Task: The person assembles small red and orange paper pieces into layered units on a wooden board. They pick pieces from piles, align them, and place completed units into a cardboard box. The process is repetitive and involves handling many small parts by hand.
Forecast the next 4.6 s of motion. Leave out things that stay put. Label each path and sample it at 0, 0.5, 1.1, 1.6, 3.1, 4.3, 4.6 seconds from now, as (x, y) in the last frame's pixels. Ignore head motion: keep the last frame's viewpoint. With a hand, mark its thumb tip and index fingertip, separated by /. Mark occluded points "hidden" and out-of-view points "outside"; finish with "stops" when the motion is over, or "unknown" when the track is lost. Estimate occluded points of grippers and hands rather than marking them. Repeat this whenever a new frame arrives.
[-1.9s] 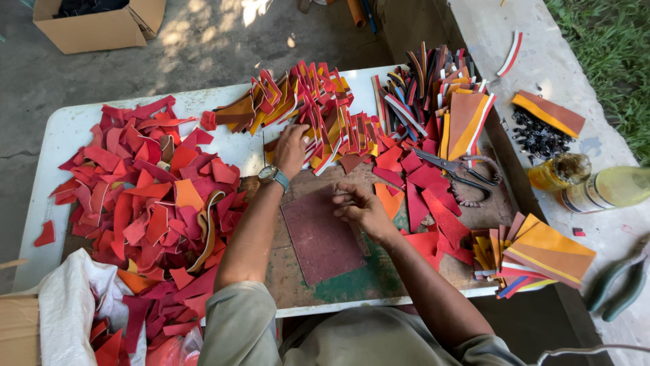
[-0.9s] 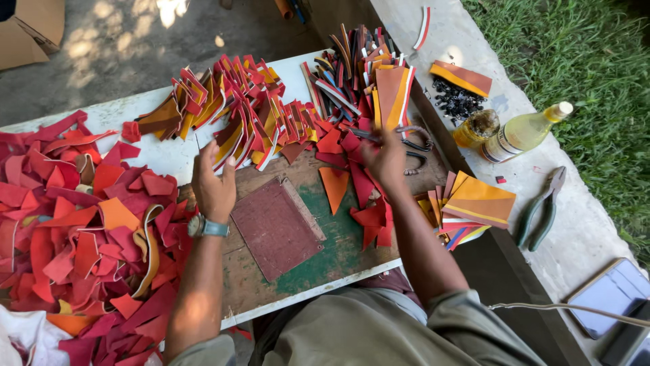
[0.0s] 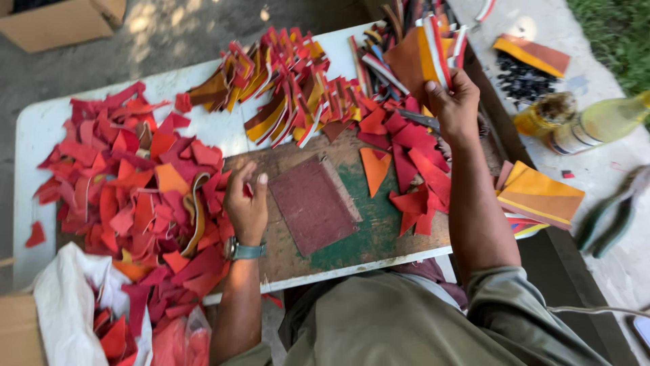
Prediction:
brown and yellow panel with red-white stripe: (418, 59) (302, 215) (303, 215) (304, 221) stops
red triangular scrap: (409, 206) (409, 206) (409, 206) (409, 206) (397, 214) (358, 233) (362, 237)
left hand: (264, 177)/(252, 163) (278, 214)/(273, 212) (278, 220)/(270, 215) (279, 225)/(265, 221) (269, 227)/(265, 230) (335, 228)/(343, 232) (341, 231)/(348, 237)
right hand: (424, 89)/(427, 83) (331, 214)/(328, 180) (339, 242)/(336, 210) (341, 249)/(340, 234) (402, 216)/(402, 208) (369, 245)/(366, 239) (372, 248)/(372, 242)

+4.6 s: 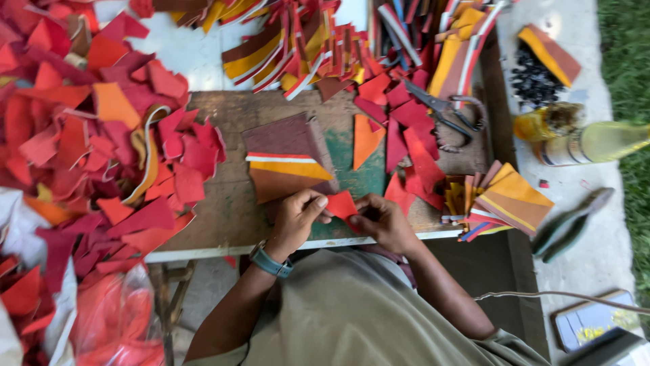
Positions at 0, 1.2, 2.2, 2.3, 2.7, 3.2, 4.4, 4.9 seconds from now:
red triangular scrap: (341, 204) (365, 186) stops
dark red tapered strip: (394, 146) (394, 146) (350, 159) (369, 165) (369, 167) (369, 167) (369, 167) hidden
scissors with wrapped handles: (441, 107) (441, 107) (441, 107) (441, 107) (432, 104) (438, 113) (451, 93) (451, 93)
left hand: (324, 197)/(327, 203) (312, 197)/(308, 187) (309, 195)/(312, 176) (311, 194)/(313, 175) (310, 194)/(312, 173) (315, 195)/(314, 172) stops
right hand: (352, 219)/(352, 213) (373, 118)/(378, 112) (360, 164)/(359, 157) (381, 167)/(382, 163) (422, 105)/(431, 86) (446, 126)/(440, 105) (397, 132)/(403, 104) (429, 109)/(440, 88)

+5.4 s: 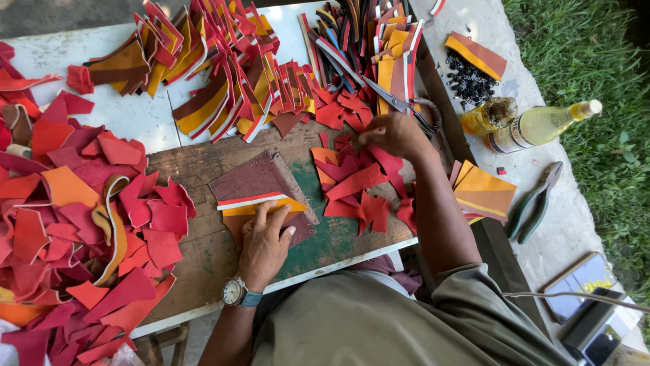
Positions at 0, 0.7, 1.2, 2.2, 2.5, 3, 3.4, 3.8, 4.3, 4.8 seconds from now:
brown and yellow panel with red-white stripe: (254, 211) (247, 223) (247, 223) (247, 223) (247, 223) (234, 228) stops
small red angular patch: hidden hidden (299, 197) (329, 212) (318, 201) (279, 200) (276, 198) (278, 200) stops
left hand: (294, 231)/(286, 207) (315, 203)/(301, 177) (302, 208)/(290, 205) (332, 234)/(325, 211) (300, 232)/(296, 216) (273, 233)/(275, 212) (270, 237)/(277, 210) (271, 237)/(277, 213) stops
right hand: (363, 139)/(365, 128) (373, 144)/(373, 145) (410, 222)/(410, 191) (361, 226)/(363, 217) (325, 214)/(320, 199) (291, 210)/(278, 193) (295, 208)/(281, 192) (297, 209)/(280, 193) stops

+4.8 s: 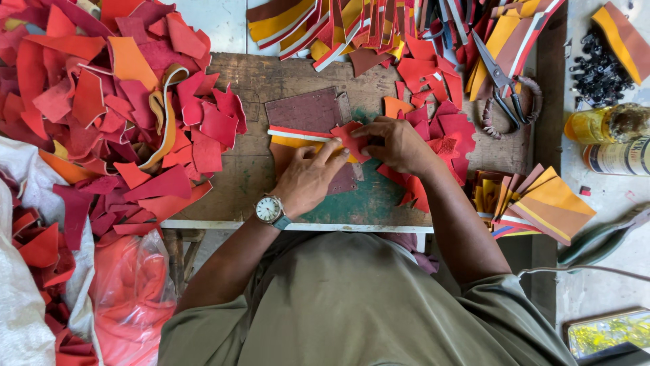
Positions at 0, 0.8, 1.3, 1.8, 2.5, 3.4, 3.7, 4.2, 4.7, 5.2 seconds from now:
brown and yellow panel with red-white stripe: (301, 145) (297, 151) (297, 149) (285, 146) (285, 147) (319, 149) (339, 152) (343, 153) (319, 130) outside
small red angular patch: (350, 139) (348, 143) (350, 143) (341, 138) (334, 133) (338, 133) (356, 116) (347, 134) (312, 108) outside
left hand: (329, 172)/(346, 152) (332, 178)/(344, 163) (331, 178)/(347, 158) (333, 176)/(341, 151) (323, 172)/(337, 146) (320, 151)/(316, 133) (333, 144)/(326, 134) (341, 143)/(328, 131) (318, 115)/(311, 106) outside
right hand: (368, 154)/(355, 134) (362, 158)/(353, 135) (372, 143)/(364, 127) (367, 156)/(363, 135) (354, 171)/(347, 147) (351, 151)/(343, 137) (375, 129)/(368, 118) (370, 144)/(356, 134) (338, 122)/(339, 113) (287, 74)/(294, 14)

